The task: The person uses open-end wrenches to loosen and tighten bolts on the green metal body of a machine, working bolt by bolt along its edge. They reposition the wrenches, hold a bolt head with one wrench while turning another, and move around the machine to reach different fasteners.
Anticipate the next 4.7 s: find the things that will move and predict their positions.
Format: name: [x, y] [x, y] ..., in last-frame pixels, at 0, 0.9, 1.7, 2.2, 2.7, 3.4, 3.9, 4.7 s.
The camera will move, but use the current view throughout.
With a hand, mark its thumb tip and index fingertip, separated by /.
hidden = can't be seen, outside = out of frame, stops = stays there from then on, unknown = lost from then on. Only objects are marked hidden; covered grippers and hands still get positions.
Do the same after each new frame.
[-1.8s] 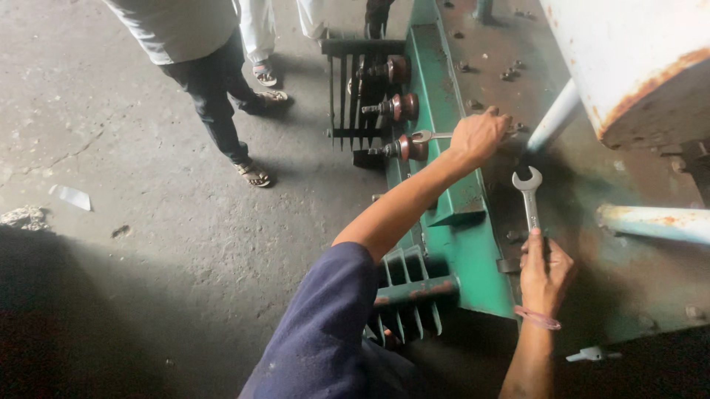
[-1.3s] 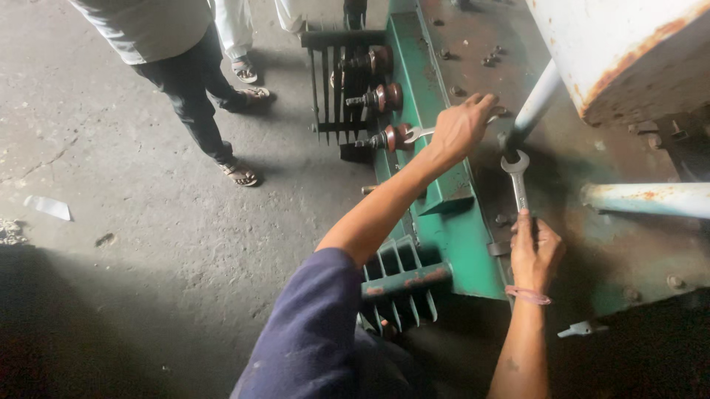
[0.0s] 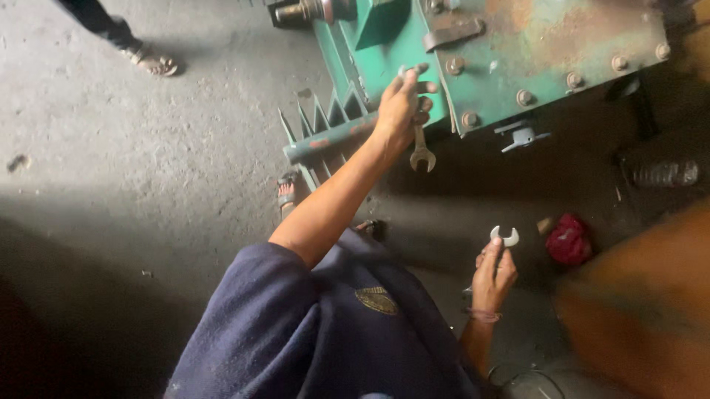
smaller open-end wrench: [417, 120] [447, 174] [420, 183] [416, 189] [420, 192] [416, 185] [412, 181] [425, 180]
larger open-end wrench: [495, 260] [467, 246] [532, 221] [501, 172] [501, 182] [506, 95] [419, 150] [422, 124]
left hand: [412, 73]/[425, 69] [452, 132]/[462, 119] [446, 122]/[457, 135] [480, 150]/[466, 133] [479, 150]/[466, 122] [477, 136]/[460, 108] [454, 149]/[450, 126] [451, 125]/[458, 127]
right hand: [498, 239]/[481, 250] [466, 227]/[458, 238] [614, 248]/[590, 246] [564, 181]/[544, 199] [590, 202]/[553, 211] outside/[547, 13] [385, 161]/[409, 143] [389, 120]/[422, 96]

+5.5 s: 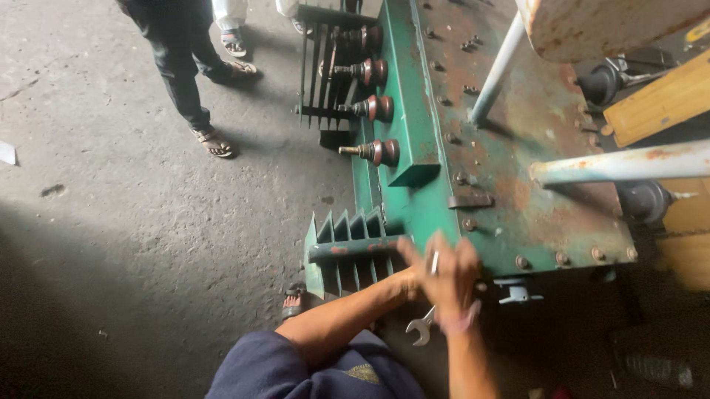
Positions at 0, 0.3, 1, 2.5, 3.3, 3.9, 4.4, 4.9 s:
smaller open-end wrench: [437, 306] [441, 305] [443, 297] [439, 306] [441, 305] [442, 304] [434, 313] [431, 320]
larger open-end wrench: [442, 264] [526, 295] [528, 278] [453, 218] [526, 306] [529, 305] [505, 331] [470, 322]
left hand: [474, 263]/[479, 262] [490, 270]/[481, 277] [465, 255]/[479, 263] [466, 264]/[473, 271] [466, 262]/[476, 269] [466, 263]/[476, 270] [465, 265]/[475, 271] [473, 269]/[487, 283]
right hand: [408, 246]/[437, 254] [578, 286]/[567, 288] [574, 270]/[563, 270] [416, 215]/[450, 212] [551, 294]/[546, 293] [577, 303]/[572, 295] [532, 332]/[544, 317] [451, 305]/[465, 307]

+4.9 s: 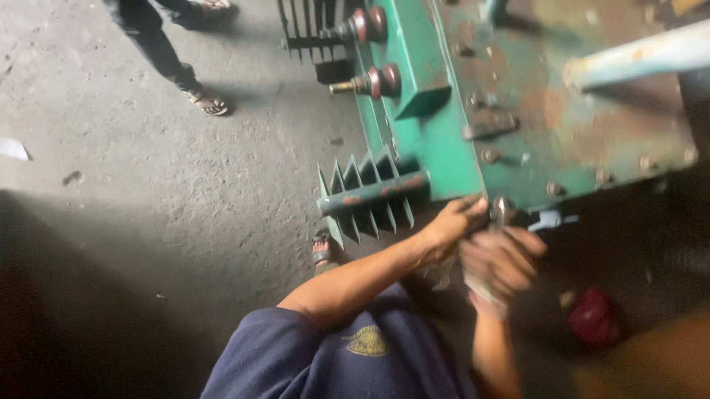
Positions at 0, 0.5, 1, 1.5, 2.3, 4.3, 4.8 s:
smaller open-end wrench: [453, 253] [448, 251] [462, 240] [471, 242] [472, 253] [478, 252] [478, 235]
larger open-end wrench: [494, 253] [454, 233] [491, 142] [575, 252] outside [546, 234] [557, 227]
left hand: [495, 195]/[511, 207] [487, 193]/[498, 197] [493, 189]/[502, 202] [491, 195]/[505, 205] [484, 211]/[498, 212] [488, 205]/[500, 203] [482, 191]/[487, 197]
right hand: [471, 238]/[487, 237] [442, 221]/[458, 208] [451, 153]/[491, 160] [634, 255]/[607, 247] [699, 343]/[667, 337] [631, 231]/[616, 250] [573, 226]/[557, 252]

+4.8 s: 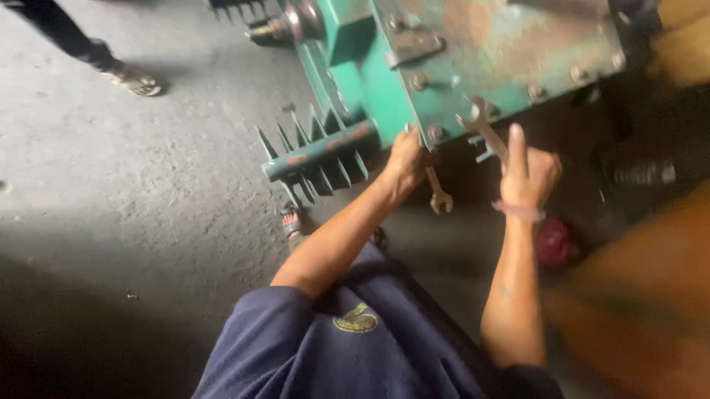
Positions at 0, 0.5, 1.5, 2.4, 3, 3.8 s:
smaller open-end wrench: [428, 170] [421, 167] [418, 174] outside [426, 208] [473, 124]
larger open-end wrench: [498, 146] [514, 187] [512, 194] [551, 229] [575, 176] [577, 186]
left hand: [426, 124]/[432, 130] [411, 121]/[417, 125] [409, 126]/[419, 126] outside [408, 172]/[411, 170] [451, 108]/[443, 97]
right hand: [511, 141]/[501, 172] [528, 172]/[510, 203] [523, 176]/[512, 208] [563, 225]/[546, 239] [570, 171]/[560, 190] [570, 182]/[566, 193]

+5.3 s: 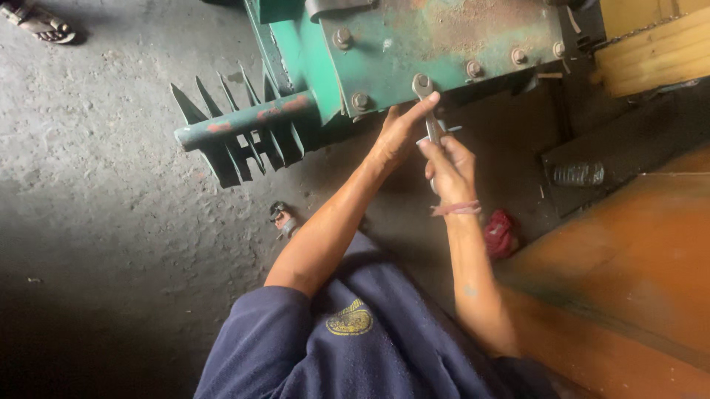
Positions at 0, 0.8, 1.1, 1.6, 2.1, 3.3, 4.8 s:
smaller open-end wrench: hidden [415, 155] [390, 183] [413, 155] [438, 125] hidden [433, 118]
larger open-end wrench: [434, 130] [437, 125] [438, 127] [434, 129] [433, 131] [458, 122] [400, 127]
left hand: [435, 98]/[438, 106] [424, 111]/[423, 124] [387, 137]/[399, 137] [418, 107]/[431, 102] [414, 107]/[424, 106] [445, 100]/[442, 126] [370, 145]/[400, 99]
right hand: [429, 142]/[430, 148] [433, 137]/[442, 153] [430, 143]/[442, 148] [430, 145]/[443, 146] [425, 152]/[440, 144] [475, 117]/[471, 142] [407, 127]/[390, 131]

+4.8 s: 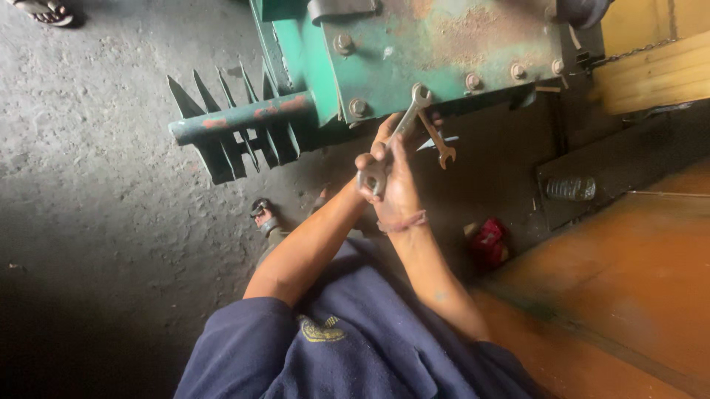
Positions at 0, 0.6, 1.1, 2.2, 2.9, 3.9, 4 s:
smaller open-end wrench: [432, 130] [427, 133] [424, 141] [420, 134] [418, 126] [425, 110] [420, 118]
larger open-end wrench: [397, 137] [408, 140] [461, 83] [443, 134] [410, 21] [421, 10] [360, 13]
rusty hex nut: [422, 93] [417, 91] [411, 88] [415, 86] [414, 73] [413, 57] [413, 57]
left hand: [367, 153]/[399, 108] [412, 125]/[409, 106] [417, 108]/[402, 101] [410, 110]/[401, 92] [411, 102]/[405, 88] [419, 84]/[415, 73] [422, 86]/[418, 75]
right hand: [404, 137]/[387, 141] [416, 140]/[410, 172] [514, 53]/[505, 60] [456, 155]/[463, 160] outside outside outside

